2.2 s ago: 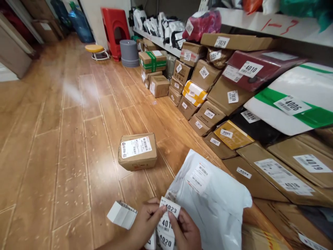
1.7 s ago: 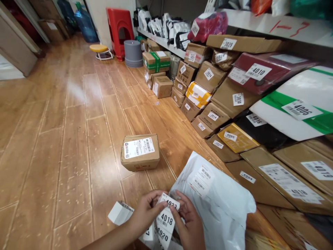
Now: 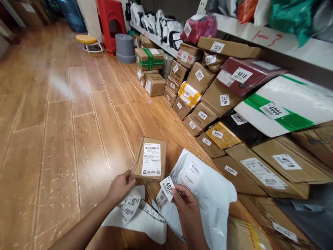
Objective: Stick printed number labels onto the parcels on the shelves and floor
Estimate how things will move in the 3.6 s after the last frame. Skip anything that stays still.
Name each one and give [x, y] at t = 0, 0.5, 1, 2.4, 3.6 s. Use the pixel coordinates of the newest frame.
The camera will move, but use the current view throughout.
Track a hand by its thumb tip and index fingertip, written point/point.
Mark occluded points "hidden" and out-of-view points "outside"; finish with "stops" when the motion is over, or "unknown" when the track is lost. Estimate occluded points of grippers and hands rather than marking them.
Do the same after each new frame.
small brown cardboard box: [150, 159] [150, 159] [150, 159] [151, 160] [160, 169]
long strip of number labels: [132, 207] [133, 198] [131, 204] [131, 202] hidden
number label 4023: [168, 187] [141, 170] [140, 170] [140, 171] hidden
left hand: [138, 179]/[134, 184] [132, 166]/[131, 165] [140, 164]/[135, 164] [136, 172]/[138, 160] unknown
right hand: [173, 188]/[172, 187] [144, 177]/[144, 169] [144, 181]/[150, 167] [164, 182]/[166, 180] [167, 187]/[165, 185]

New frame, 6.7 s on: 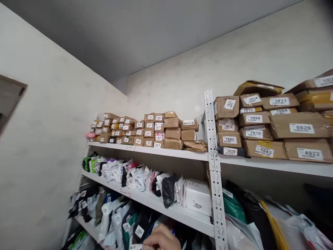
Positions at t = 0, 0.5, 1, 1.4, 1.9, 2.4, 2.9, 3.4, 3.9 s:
long strip of number labels: hidden hidden [152, 176] [154, 169] [160, 164] [156, 169] [155, 165] [156, 161] [154, 162]
number label 4020: hidden hidden hidden [157, 158] [161, 145] [172, 135] stops
number label 4022: hidden hidden hidden hidden hidden hidden hidden [158, 149] [171, 124]

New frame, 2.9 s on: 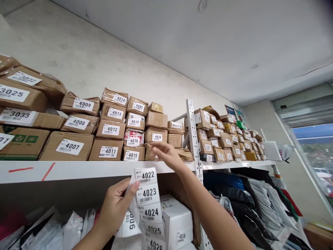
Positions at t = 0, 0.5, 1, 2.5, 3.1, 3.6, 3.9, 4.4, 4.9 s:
long strip of number labels: [148, 207] [145, 194] [147, 198] [146, 193] [129, 198] [148, 203] [154, 216] [184, 226] [189, 219]
number label 4022: hidden [147, 163] [157, 120] stops
number label 4024: hidden hidden hidden hidden hidden hidden [156, 192] [180, 195] [179, 184]
left hand: [139, 183]/[140, 193] [145, 161]/[141, 170] [146, 173]/[144, 177] [143, 171]/[140, 165] [133, 182]/[131, 178] [149, 187]/[148, 181] [155, 183]/[153, 177] [178, 197]/[172, 195] [178, 186]/[171, 198]
right hand: [152, 149]/[150, 146] [149, 160]/[150, 160] [161, 118]/[161, 115] [161, 104]/[159, 103] [158, 110]/[157, 107] [150, 137]/[148, 134] [154, 188]/[153, 175] [179, 185]/[180, 193] [181, 175]/[180, 176]

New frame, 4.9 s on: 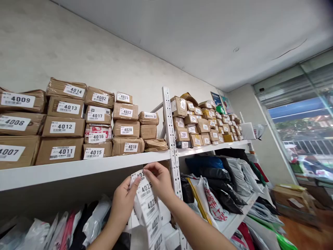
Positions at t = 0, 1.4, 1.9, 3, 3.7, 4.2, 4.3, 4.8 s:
long strip of number labels: [148, 208] [146, 210] [141, 206] [137, 207] [137, 209] [130, 197] [129, 203] [117, 211]
number label 4024: [138, 176] [162, 145] stops
number label 4025: hidden [142, 177] [137, 173] [148, 133] stops
number label 4026: hidden hidden hidden hidden [135, 177] [134, 146] [144, 123] [150, 117]
left hand: [141, 178]/[135, 191] [136, 181]/[135, 176] [135, 172]/[128, 183] [131, 184]/[127, 192] [136, 179]/[137, 179] [133, 176]/[132, 181] [131, 180]/[130, 185] [117, 188]/[116, 193]
right hand: [146, 167]/[146, 168] [138, 183]/[140, 175] [140, 171]/[139, 171] [148, 135]/[149, 131] [131, 183]/[136, 173] [139, 142]/[138, 142] [147, 124]/[146, 124] [152, 119]/[151, 115]

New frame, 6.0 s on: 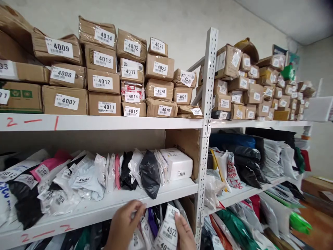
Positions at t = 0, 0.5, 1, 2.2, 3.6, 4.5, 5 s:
long strip of number labels: [169, 231] hidden hidden [155, 190] [126, 190] [129, 198] [156, 205]
white plastic mailer bag: [136, 167] [136, 167] [142, 165] [137, 166] [136, 158] [135, 163] hidden
black plastic mailer bag: [150, 174] [150, 174] [150, 174] [156, 167] [151, 169] [151, 169] [154, 173]
left hand: [144, 203]/[142, 213] [134, 174]/[141, 163] [139, 160]/[138, 153] [131, 164]/[133, 160] [137, 164]/[132, 165] [135, 165]/[134, 165] [150, 169]/[159, 165]

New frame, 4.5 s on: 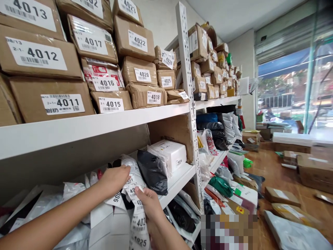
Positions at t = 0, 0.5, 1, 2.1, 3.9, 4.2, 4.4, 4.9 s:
long strip of number labels: [138, 221] [175, 211] [158, 195] [181, 196] [168, 193] [172, 191] [179, 192] [171, 182]
black plastic mailer bag: [152, 172] [157, 176] [153, 175] [159, 178] [161, 176] stops
left hand: [129, 176]/[127, 176] [150, 173]/[158, 164] [161, 159]/[158, 163] [161, 163]/[160, 165] [158, 161]/[155, 162] [157, 161]/[157, 156] [161, 162]/[160, 163] [164, 157]/[163, 164]
right hand: [137, 190]/[138, 198] [175, 186]/[173, 185] [161, 167]/[157, 174] [180, 175]/[177, 177] [161, 167]/[161, 174] [171, 173]/[167, 184] [179, 179]/[175, 181] [170, 160]/[162, 164]

